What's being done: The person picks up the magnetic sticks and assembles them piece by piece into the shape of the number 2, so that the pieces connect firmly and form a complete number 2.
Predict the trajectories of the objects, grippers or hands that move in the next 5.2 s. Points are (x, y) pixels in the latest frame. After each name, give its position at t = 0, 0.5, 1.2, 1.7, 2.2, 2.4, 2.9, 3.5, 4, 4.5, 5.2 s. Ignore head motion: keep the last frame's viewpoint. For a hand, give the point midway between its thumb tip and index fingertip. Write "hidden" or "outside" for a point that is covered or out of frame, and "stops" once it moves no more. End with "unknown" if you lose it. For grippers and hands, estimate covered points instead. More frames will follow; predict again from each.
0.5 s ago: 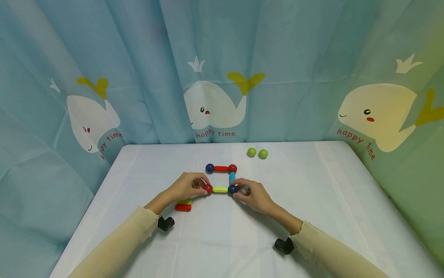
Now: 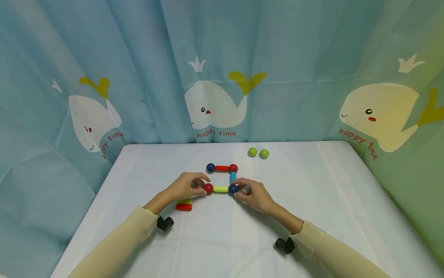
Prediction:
yellow-green magnetic stick: (186, 202) (186, 202) (187, 199) (193, 190) (207, 200) stops
left hand: (216, 188) (196, 197) (198, 202) (203, 195) (216, 200) (217, 200) (215, 198) (216, 200) (216, 201) (217, 198) (215, 197)

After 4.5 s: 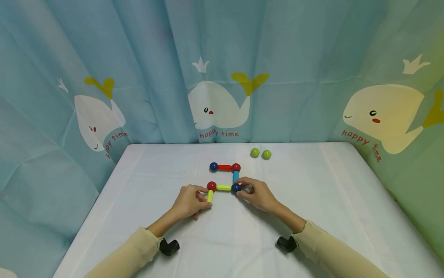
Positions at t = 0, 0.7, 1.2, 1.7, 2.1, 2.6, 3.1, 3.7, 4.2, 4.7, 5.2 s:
green magnetic ball: (255, 153) (255, 153) (255, 153) (255, 153) (256, 153) (254, 153) (239, 147) (206, 178) (203, 206) (203, 210) (203, 210)
left hand: (219, 199) (217, 197) (234, 156) (260, 148) (264, 152) (263, 153) (248, 149) (216, 181) (212, 208) stops
right hand: (245, 188) (245, 189) (245, 190) (246, 190) (246, 191) (246, 190) (245, 190) (245, 189) (245, 189) (242, 182) (219, 191)

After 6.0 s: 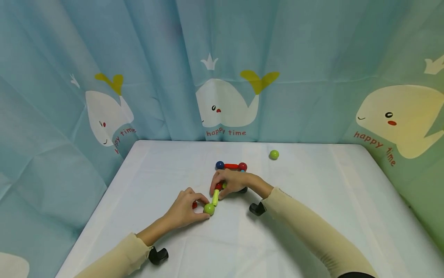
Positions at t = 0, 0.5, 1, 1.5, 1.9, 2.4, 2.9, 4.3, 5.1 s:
right hand: (223, 197) (224, 195) (224, 194) (224, 195) (224, 194) (225, 192) (225, 190) (239, 179) (248, 179)

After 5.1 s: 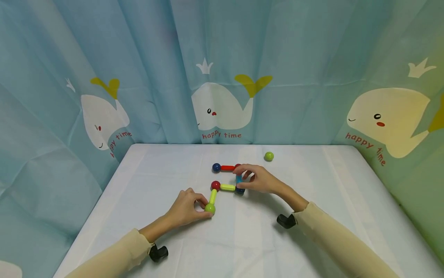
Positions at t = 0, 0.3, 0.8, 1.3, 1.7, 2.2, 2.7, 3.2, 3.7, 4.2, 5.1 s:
red magnetic stick: hidden hidden hidden (185, 210) (185, 210) (185, 210) (185, 210) (185, 209) (186, 210) (195, 201) (224, 199)
left hand: (219, 212) (219, 212) (221, 211) (220, 200) (224, 181) (227, 184) (224, 179) stops
right hand: (244, 180) (245, 181) (247, 181) (248, 180) (249, 182) (236, 189) (205, 204) (195, 209) (197, 210) (205, 202) (235, 200)

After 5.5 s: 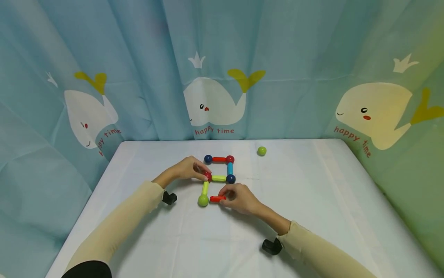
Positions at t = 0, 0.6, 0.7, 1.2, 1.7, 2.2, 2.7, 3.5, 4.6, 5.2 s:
green magnetic ball: (262, 151) (262, 151) (262, 151) (262, 151) (262, 151) (262, 152) (262, 151) (260, 162) (234, 197) (234, 198)
right hand: (228, 200) (227, 202) (228, 202) (247, 169) (265, 147) (268, 149) (270, 151) (268, 162) (243, 199) (242, 199)

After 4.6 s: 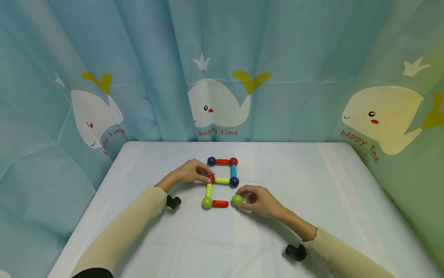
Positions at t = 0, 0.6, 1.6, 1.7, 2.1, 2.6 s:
left hand: (221, 179) (222, 178) (229, 205) stops

